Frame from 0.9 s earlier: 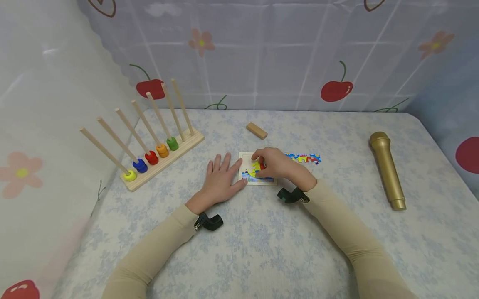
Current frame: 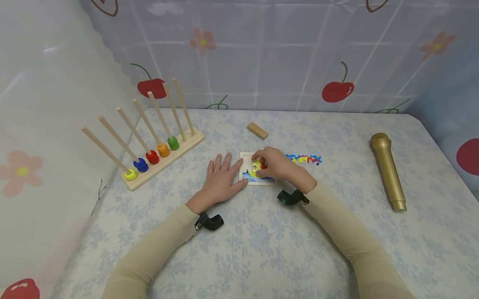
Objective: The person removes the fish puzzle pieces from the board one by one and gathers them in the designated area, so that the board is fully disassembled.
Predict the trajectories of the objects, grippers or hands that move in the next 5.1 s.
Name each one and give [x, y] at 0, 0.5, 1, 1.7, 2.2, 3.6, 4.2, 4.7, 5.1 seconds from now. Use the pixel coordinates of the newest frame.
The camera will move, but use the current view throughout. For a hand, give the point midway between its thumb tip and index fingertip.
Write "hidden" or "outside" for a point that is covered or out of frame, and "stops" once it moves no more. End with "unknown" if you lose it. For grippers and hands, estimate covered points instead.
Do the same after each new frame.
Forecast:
yellow fish-body puzzle piece: [257, 167] [257, 166] [257, 166] [255, 164] [265, 156] [303, 165] stops
right hand: [257, 168] [257, 169] [256, 169] [254, 166] [265, 156] [306, 165] [306, 166] [306, 167] [306, 172]

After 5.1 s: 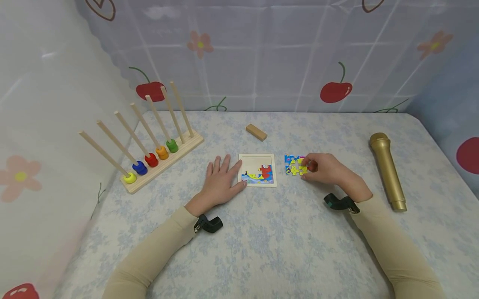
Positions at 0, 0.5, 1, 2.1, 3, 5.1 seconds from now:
right hand: [305, 172] [305, 172] [307, 171] [267, 163] [264, 170] [266, 169]

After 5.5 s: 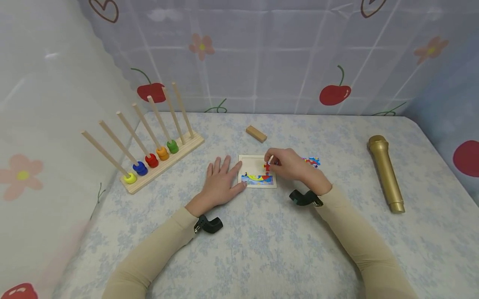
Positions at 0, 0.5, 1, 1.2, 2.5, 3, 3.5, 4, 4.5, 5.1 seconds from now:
red fish-tail puzzle piece: [267, 167] [291, 164] [314, 167] [315, 169] stops
right hand: [270, 166] [294, 162] [315, 166] [317, 168] [317, 170] [317, 171] [317, 171] [316, 168] [293, 165] [252, 170]

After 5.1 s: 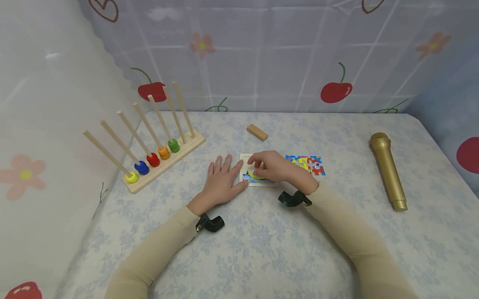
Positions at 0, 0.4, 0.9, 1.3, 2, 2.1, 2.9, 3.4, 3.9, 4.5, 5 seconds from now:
blue corner puzzle piece with yellow and black marks: [247, 177] [247, 177] [247, 176] [248, 176] [247, 176] [247, 175] [254, 168] [281, 166] [295, 177] [291, 180] [292, 180]
right hand: [254, 169] [249, 174] [247, 176] [247, 176] [247, 178] [247, 178] [255, 168] [283, 167] [298, 178] [295, 181] [295, 182]

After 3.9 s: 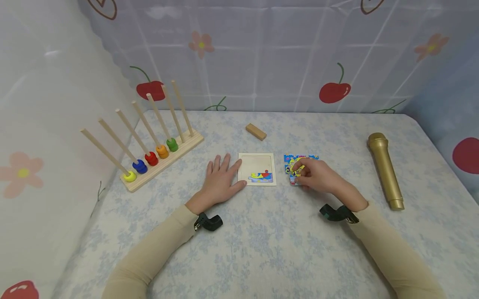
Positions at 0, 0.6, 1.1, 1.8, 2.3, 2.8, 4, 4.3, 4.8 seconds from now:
yellow and blue fish-belly puzzle piece: [257, 177] [257, 177] [257, 177] [257, 177] [257, 177] [256, 176] [256, 176] [256, 175] [265, 167]
right hand: [296, 177] [294, 180] [293, 181] [270, 167] [257, 173] [257, 177] [256, 178] [257, 177] [268, 168]

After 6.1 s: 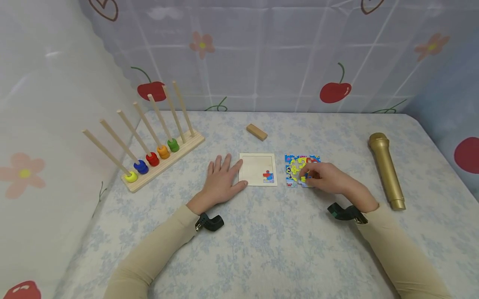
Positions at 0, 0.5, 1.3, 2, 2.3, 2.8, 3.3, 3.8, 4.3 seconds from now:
right hand: [306, 181] [307, 182] [307, 184] [308, 184] [306, 178] [273, 174] [269, 178] stops

